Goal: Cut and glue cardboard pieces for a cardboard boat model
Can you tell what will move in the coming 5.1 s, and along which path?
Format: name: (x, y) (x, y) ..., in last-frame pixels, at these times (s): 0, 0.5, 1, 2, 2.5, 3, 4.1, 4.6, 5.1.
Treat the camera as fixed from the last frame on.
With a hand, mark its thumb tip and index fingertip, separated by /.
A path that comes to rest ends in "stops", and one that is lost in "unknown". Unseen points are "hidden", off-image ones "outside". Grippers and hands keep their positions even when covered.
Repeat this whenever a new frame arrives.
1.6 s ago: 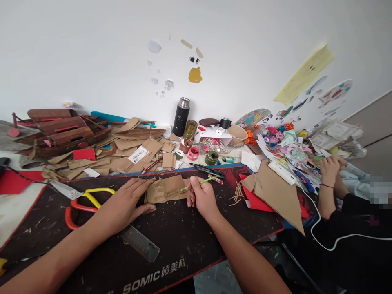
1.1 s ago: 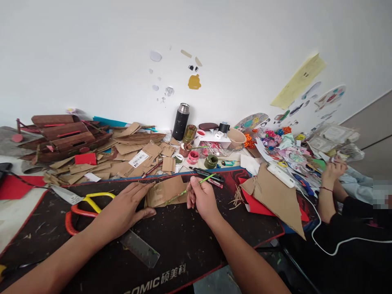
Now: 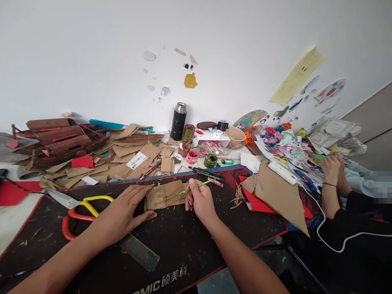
green paintbrush: (189, 190) (190, 194) (197, 187) (180, 194) (180, 191) (178, 181) (184, 182) (183, 182) (177, 180)
right hand: (190, 177)/(187, 192) (190, 181)/(187, 195) (192, 178)/(188, 193) (180, 181)/(177, 196) (179, 180)/(178, 193) (175, 170)/(175, 183) (184, 171)/(182, 183) (182, 171)/(180, 182) (175, 169)/(172, 180)

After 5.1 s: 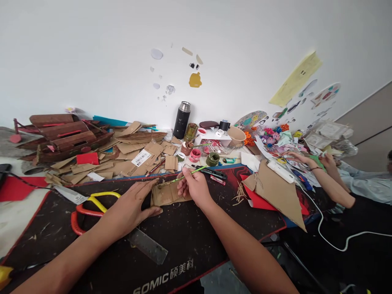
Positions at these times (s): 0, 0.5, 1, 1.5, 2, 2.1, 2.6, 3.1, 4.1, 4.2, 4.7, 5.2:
green paintbrush: (183, 176) (190, 175) (184, 175) (191, 174) (181, 175) (182, 175) (190, 175) (182, 180) (186, 189) (192, 187) (187, 189) (196, 186)
curved cardboard piece: (170, 193) (170, 193) (170, 193) (170, 193) (170, 193) (170, 193) (170, 193) (170, 193) (170, 193) (170, 193) (170, 190) (172, 184)
right hand: (181, 166)/(177, 177) (189, 165)/(186, 176) (184, 164)/(181, 175) (191, 164)/(188, 174) (181, 164)/(179, 175) (182, 164)/(180, 175) (191, 164)/(187, 175) (182, 169)/(179, 182) (183, 177)/(180, 192) (188, 177)/(185, 191) (183, 179)/(180, 194) (195, 175)/(191, 188)

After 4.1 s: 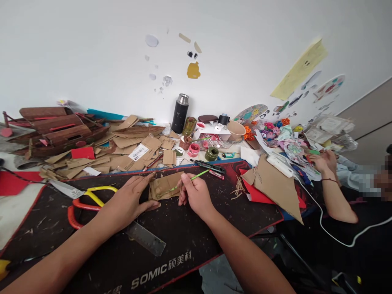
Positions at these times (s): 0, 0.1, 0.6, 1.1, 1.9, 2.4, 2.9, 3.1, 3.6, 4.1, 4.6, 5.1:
green paintbrush: (184, 183) (190, 182) (186, 183) (194, 181) (202, 182) (210, 184) (215, 183) (215, 183) (215, 183) (214, 184) (209, 184) (197, 177)
curved cardboard piece: (168, 186) (168, 186) (168, 185) (170, 178) (177, 184) (183, 188) (185, 190) (185, 188) (178, 193) (175, 193) (165, 186) (162, 186)
flat cardboard strip: hidden hidden hidden (174, 190) (184, 192) (192, 195) (193, 194) (196, 193) (195, 190) (194, 189) (188, 175) (184, 175)
left hand: (158, 199)/(156, 173) (158, 200)/(156, 174) (158, 199)/(155, 174) (159, 200)/(156, 174) (158, 199)/(162, 189) (156, 182)/(183, 170) (171, 181)/(195, 181) (164, 180)/(191, 173) (177, 207)/(180, 178) (176, 207)/(181, 178) (156, 195)/(157, 169) (156, 198)/(152, 173)
right hand: (181, 172)/(178, 186) (186, 171)/(183, 186) (181, 173)/(178, 188) (193, 169)/(189, 182) (204, 171)/(197, 183) (217, 171)/(208, 185) (220, 171)/(210, 184) (220, 171)/(210, 184) (224, 170)/(215, 184) (221, 171)/(213, 184) (216, 171)/(208, 184) (196, 165)/(190, 179)

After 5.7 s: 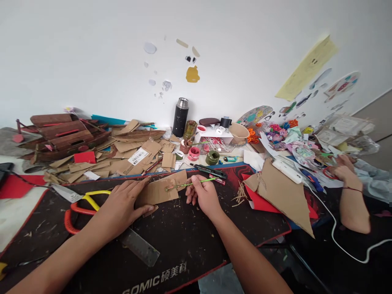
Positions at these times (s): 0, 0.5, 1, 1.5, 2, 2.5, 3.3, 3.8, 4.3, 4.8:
green paintbrush: (191, 184) (193, 183) (191, 178) (182, 176) (195, 176) (193, 176) (193, 176) (185, 176) (192, 178) (186, 180)
right hand: (191, 175)/(187, 184) (193, 173)/(188, 182) (187, 168)/(185, 178) (180, 166)/(178, 177) (194, 167)/(191, 177) (192, 166)/(188, 177) (191, 167)/(189, 177) (182, 168)/(181, 178) (191, 169)/(188, 179) (185, 170)/(183, 181)

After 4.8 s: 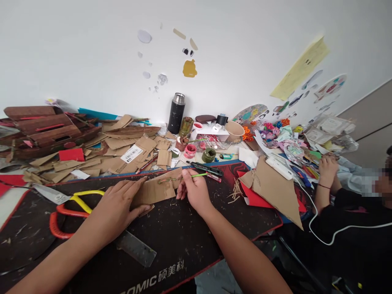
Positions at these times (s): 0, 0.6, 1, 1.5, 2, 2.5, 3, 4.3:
green paintbrush: (183, 178) (183, 177) (193, 176) (195, 178) (187, 184) (188, 187) (186, 187) (192, 186)
right hand: (182, 168)/(179, 179) (181, 169)/(178, 179) (192, 168)/(188, 178) (194, 168)/(190, 179) (188, 173)/(184, 185) (188, 176)/(184, 188) (185, 175)/(182, 188) (193, 172)/(189, 185)

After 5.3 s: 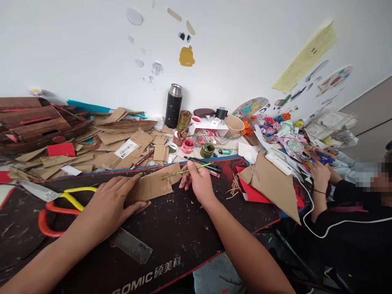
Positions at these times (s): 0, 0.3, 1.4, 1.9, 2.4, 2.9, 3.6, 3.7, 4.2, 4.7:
green paintbrush: (187, 171) (190, 180) (189, 167) (194, 174) (193, 182) (189, 180) (192, 180) (195, 179) (194, 175) (193, 172)
right hand: (187, 159)/(183, 171) (191, 167)/(187, 180) (191, 154)/(188, 165) (195, 162)/(192, 175) (194, 168)/(191, 181) (190, 166)/(187, 180) (194, 166)/(191, 180) (198, 165)/(194, 179) (195, 163)/(191, 176) (194, 160)/(191, 173)

